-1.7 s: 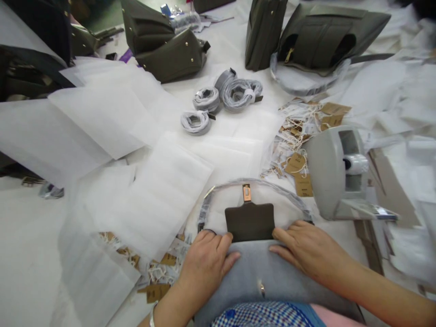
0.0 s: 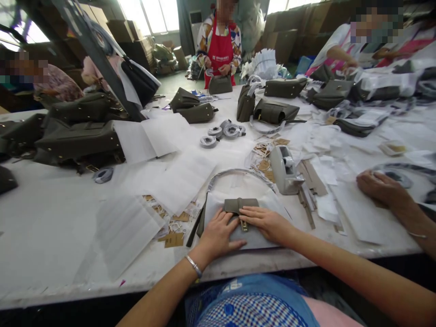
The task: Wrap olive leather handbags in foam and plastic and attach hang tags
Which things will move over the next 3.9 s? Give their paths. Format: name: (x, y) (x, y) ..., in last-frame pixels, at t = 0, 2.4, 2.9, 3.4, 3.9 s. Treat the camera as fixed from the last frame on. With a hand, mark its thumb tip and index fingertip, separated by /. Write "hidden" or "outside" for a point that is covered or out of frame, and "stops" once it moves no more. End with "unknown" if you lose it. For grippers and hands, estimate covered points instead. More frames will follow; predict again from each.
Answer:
folded white foam strip: hidden (303, 147) (259, 198) (241, 200) (248, 224)
left hand: (246, 245)/(242, 220) (243, 242)/(254, 235) (239, 243)/(252, 236) (241, 245)/(251, 238) (239, 247)/(249, 241)
right hand: (256, 225)/(238, 219) (351, 139)/(357, 125) (275, 216)/(265, 197) (262, 206)/(244, 197) (251, 238)/(238, 224)

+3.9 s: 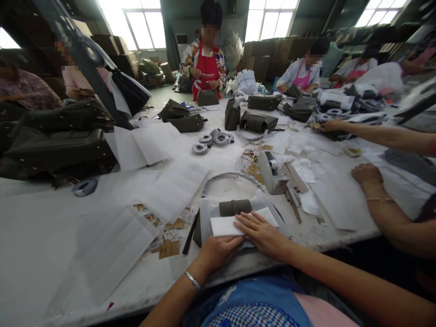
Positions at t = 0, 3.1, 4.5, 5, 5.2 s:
olive leather handbag with foam sheet: (237, 221) (244, 213) (238, 222) stops
left hand: (237, 247)/(245, 239) (249, 244)/(256, 225) (243, 241)/(254, 226) (245, 243)/(260, 230) (246, 243)/(260, 229)
right hand: (247, 236)/(234, 224) outside (284, 244)/(276, 233) (293, 247)/(287, 241) (291, 246)/(289, 230)

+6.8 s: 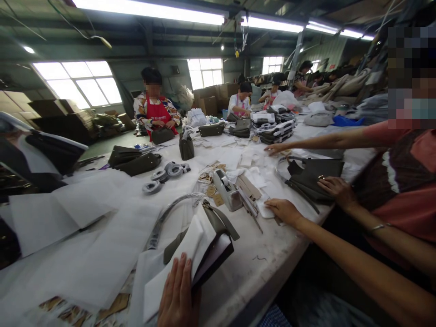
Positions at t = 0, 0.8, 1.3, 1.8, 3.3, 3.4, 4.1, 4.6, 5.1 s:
olive leather handbag with foam sheet: (191, 254) (189, 255) (186, 255) (182, 258) (194, 268) (194, 267) (192, 262) (190, 261) (193, 261)
folded white foam strip: (176, 265) (177, 265) (173, 267) (168, 267) (199, 271) (199, 270) (197, 265) (194, 261) (197, 261)
clear plastic strip: (266, 208) (267, 207) (267, 259) (271, 239) (213, 225) (213, 225) (201, 207) (217, 248) (221, 245)
left hand: (195, 281)/(188, 263) (194, 281)/(188, 262) (193, 279)/(184, 260) (190, 280)/(178, 262) (212, 292)/(219, 267) (214, 292)/(219, 266) (211, 281)/(215, 259) (207, 275)/(213, 254) (227, 270)/(215, 247)
right hand: (266, 205)/(262, 207) (268, 208)/(266, 210) (254, 293)/(249, 295) (272, 233)/(267, 226) (199, 216)/(199, 212) (197, 215)/(199, 211) (202, 212)/(201, 209) (234, 249)/(216, 253) (237, 259)/(221, 259)

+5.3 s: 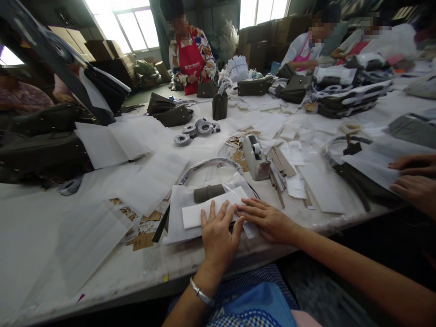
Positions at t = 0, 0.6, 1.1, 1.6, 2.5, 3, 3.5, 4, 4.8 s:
clear plastic strip: (242, 207) (238, 199) (240, 198) (242, 202) (241, 199) (244, 203) (245, 225) (243, 209) (240, 202)
left hand: (243, 220)/(237, 204) (242, 221)/(239, 206) (243, 222)/(245, 209) (242, 222)/(245, 211) stops
right hand: (257, 224)/(237, 214) (250, 219)/(238, 211) (246, 211)/(239, 211) (226, 192)/(227, 191) (271, 235)/(255, 228) (257, 238)/(247, 236) (263, 261)/(252, 261) (253, 225)/(244, 226) (231, 201)/(234, 199)

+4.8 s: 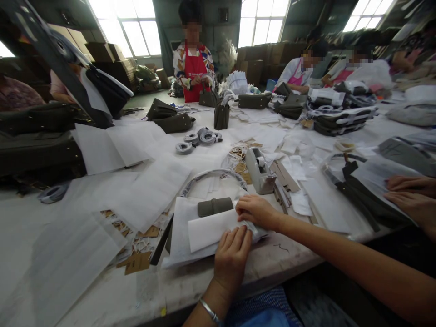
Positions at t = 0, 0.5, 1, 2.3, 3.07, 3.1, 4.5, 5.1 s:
clear plastic strip: (247, 219) (247, 218) hidden (245, 217) (251, 227) (251, 227) (246, 219) (247, 220)
piece of clear tape: hidden (267, 164) hidden (278, 206) (244, 221) (244, 221) (241, 214) (242, 215)
right hand: (237, 217)/(240, 215) (268, 161)/(268, 164) unknown

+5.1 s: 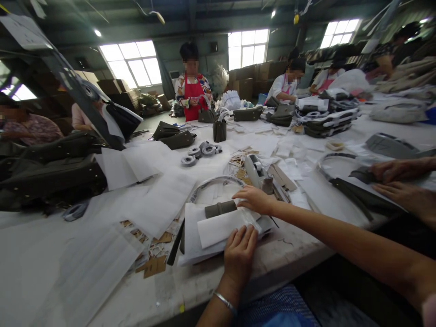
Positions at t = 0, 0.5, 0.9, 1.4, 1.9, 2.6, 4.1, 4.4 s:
olive leather handbag with foam sheet: (223, 225) (223, 220) (222, 220) (217, 213) (216, 210) (216, 210) (203, 202) (206, 199)
folded white foam strip: (228, 225) (227, 219) (225, 219) (215, 213) (215, 210) (215, 208) (197, 194) (200, 192)
clear plastic strip: (250, 218) (248, 205) (246, 208) (233, 195) (232, 189) (231, 188) (210, 181) (214, 179)
piece of clear tape: (245, 215) (244, 208) (243, 209) (231, 197) (229, 191) (229, 190) hidden hidden
clear plastic strip: hidden (301, 201) (301, 201) (301, 201) (300, 199) (296, 217) hidden hidden
left hand: (252, 241)/(257, 232) (223, 245)/(230, 228) (212, 246)/(218, 231) (210, 247)/(207, 229) (207, 240)/(205, 223) (207, 240)/(205, 222) (192, 236)/(182, 220) (197, 234)/(188, 219)
right hand: (238, 210)/(233, 203) (262, 224)/(249, 217) (249, 242)/(249, 239) (228, 249)/(222, 225) (300, 203)/(296, 197) (290, 241)/(286, 243) unknown

